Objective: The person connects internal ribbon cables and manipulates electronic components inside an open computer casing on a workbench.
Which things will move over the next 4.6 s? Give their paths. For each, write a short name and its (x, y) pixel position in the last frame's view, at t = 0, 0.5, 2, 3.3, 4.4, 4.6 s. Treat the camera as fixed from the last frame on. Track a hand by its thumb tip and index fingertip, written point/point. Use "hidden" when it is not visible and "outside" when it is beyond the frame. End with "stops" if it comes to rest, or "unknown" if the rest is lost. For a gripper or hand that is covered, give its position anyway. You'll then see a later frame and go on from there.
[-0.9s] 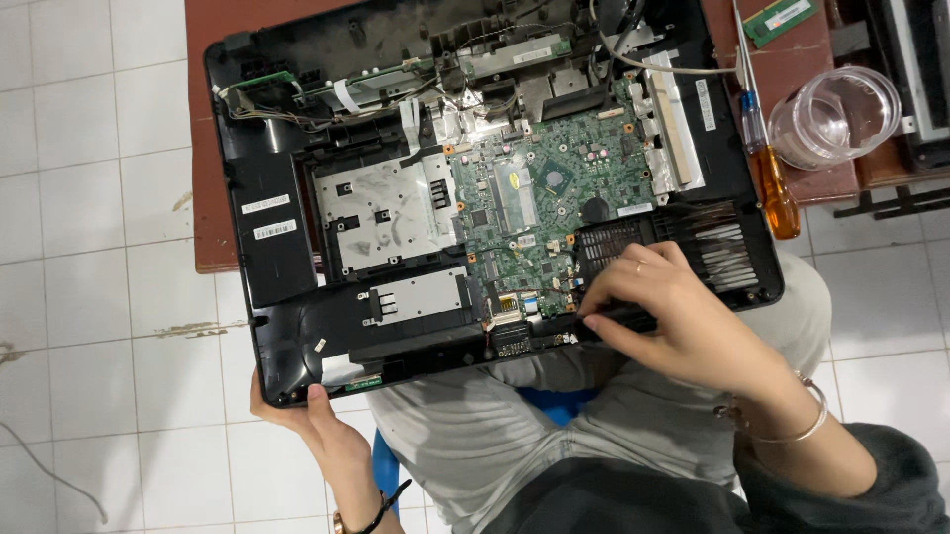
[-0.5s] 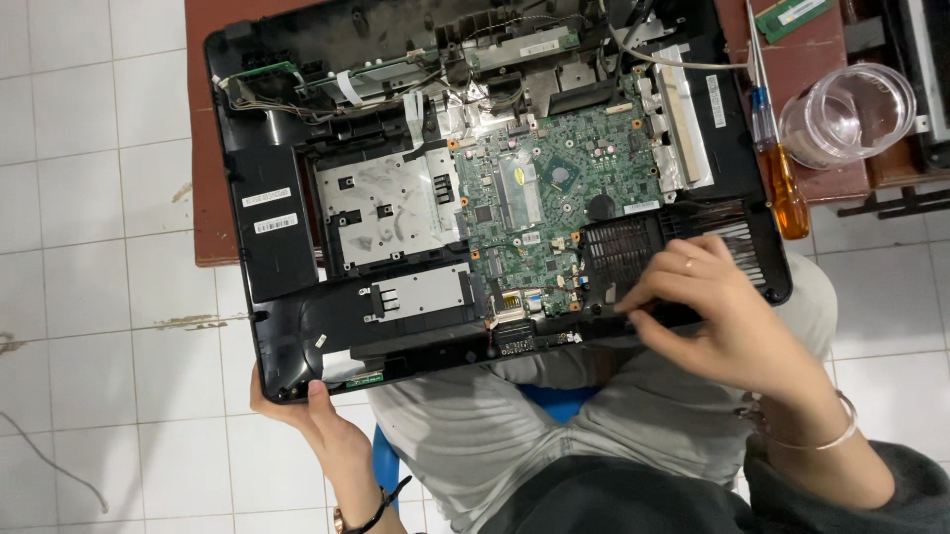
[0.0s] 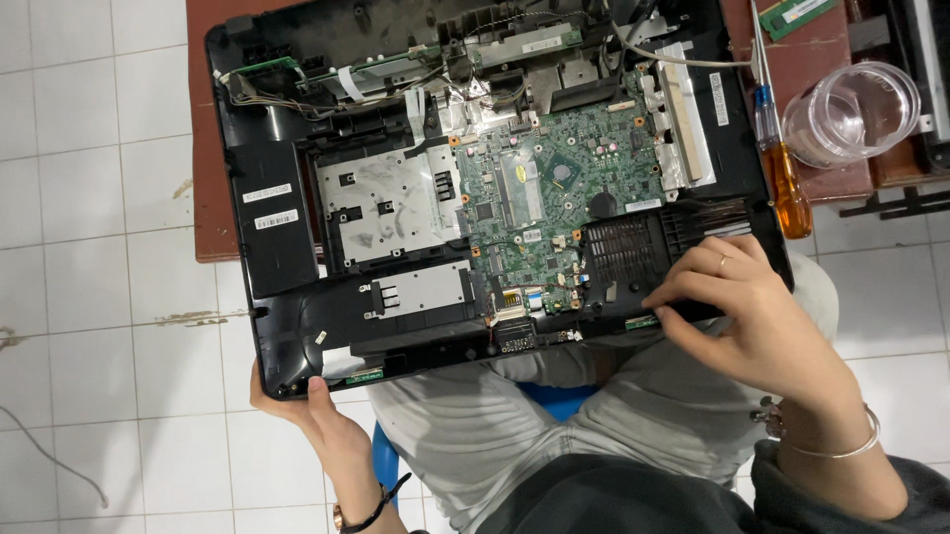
right hand: (658, 309)/(653, 311) (663, 307)/(657, 310) (613, 316)/(611, 314) (607, 304)/(601, 304) (570, 321)/(567, 316) (571, 322)/(569, 319)

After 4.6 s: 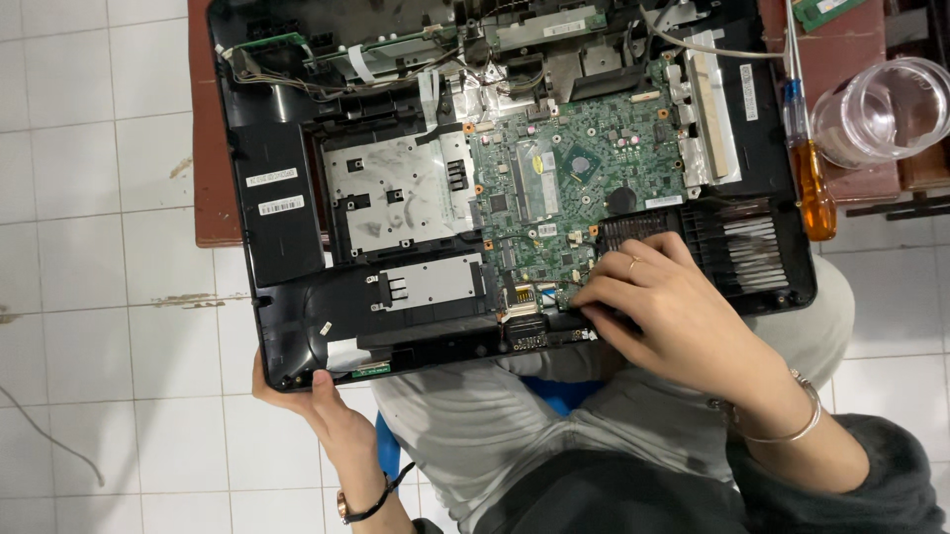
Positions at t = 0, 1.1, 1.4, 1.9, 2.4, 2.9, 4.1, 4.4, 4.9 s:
open black computer casing with green motherboard: (509, 169) (511, 177) (507, 173) (513, 179) (522, 172) (558, 173) (435, 146) (437, 141) (493, 109)
left hand: (314, 367)/(267, 347) (318, 369)/(270, 348) (316, 370)/(269, 349) (312, 391)/(261, 372) (428, 429)/(372, 407) (775, 313)/(632, 354) (421, 376)/(358, 342) (408, 372)/(353, 337) (365, 304)/(321, 264)
right hand: (582, 310)/(580, 307) (534, 324)/(534, 307) (759, 246)/(765, 236) (799, 258)/(794, 229) (793, 278)/(755, 245) (845, 229)/(790, 220) (713, 281)/(718, 265) (732, 191)/(742, 236) (719, 281)/(737, 325)

